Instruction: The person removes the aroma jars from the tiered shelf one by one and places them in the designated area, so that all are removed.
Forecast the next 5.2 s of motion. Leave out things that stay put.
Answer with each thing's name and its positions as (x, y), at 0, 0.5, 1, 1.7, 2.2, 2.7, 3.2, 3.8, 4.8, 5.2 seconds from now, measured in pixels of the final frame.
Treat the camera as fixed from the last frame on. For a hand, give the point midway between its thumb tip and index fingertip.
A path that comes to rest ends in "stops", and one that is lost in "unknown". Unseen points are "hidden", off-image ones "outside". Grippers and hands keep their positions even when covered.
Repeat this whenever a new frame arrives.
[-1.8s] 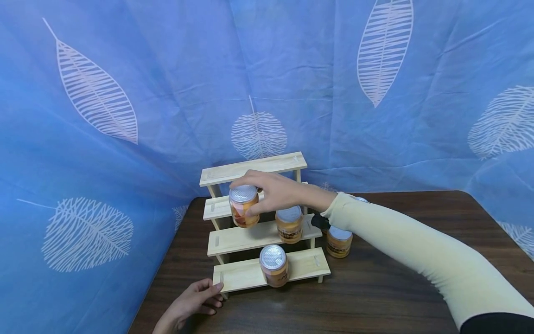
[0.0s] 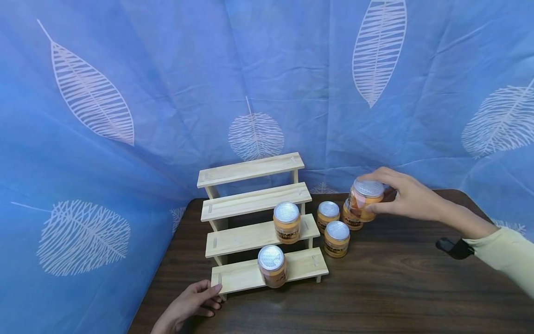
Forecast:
orange aroma jar with silver lid: (365, 200) (372, 217) (368, 227) (366, 235) stops
right hand: (368, 194) (377, 211) (374, 224) (370, 231) (370, 232) (378, 217) (363, 187) (318, 188) (295, 216) (291, 220)

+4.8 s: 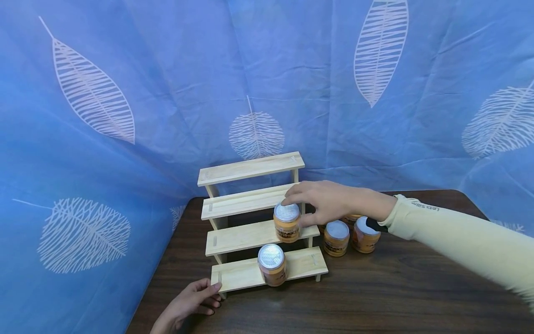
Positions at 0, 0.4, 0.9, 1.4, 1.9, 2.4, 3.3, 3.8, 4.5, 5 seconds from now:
orange aroma jar with silver lid: (287, 223) (287, 223) (286, 223) (287, 223) (298, 211) (339, 224) (353, 264) (348, 267) stops
right hand: (295, 215) (291, 219) (289, 219) (287, 219) (300, 207) (339, 218) (355, 260) (350, 265) (350, 265) (354, 254)

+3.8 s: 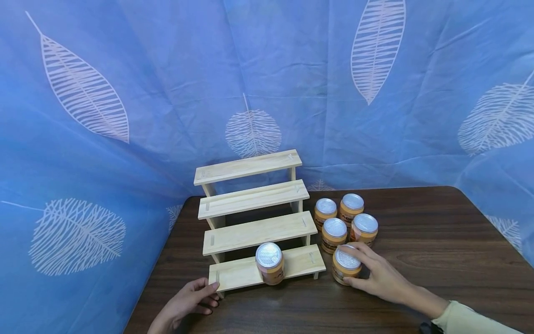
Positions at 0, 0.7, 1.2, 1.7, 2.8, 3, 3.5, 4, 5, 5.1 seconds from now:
orange aroma jar with silver lid: (270, 263) (270, 263) (270, 263) (270, 263) (270, 263) (270, 263) (270, 264) (268, 267) (298, 244) (309, 240)
right hand: (348, 263) (347, 263) (352, 252) (340, 241) (281, 253) (278, 260) (270, 265) (267, 267) (300, 243) (310, 238)

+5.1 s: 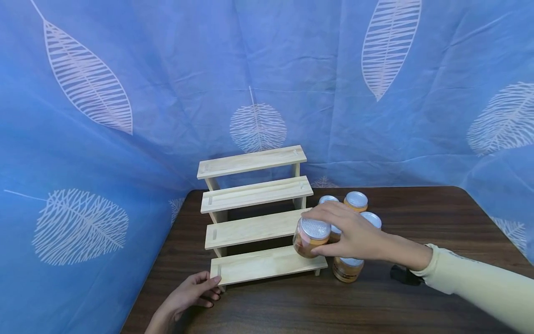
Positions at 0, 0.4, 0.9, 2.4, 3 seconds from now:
orange aroma jar with silver lid: (312, 237) (354, 223) (380, 236) (380, 256) (379, 256)
right hand: (314, 235) (357, 221) (384, 233) (382, 252) (381, 253)

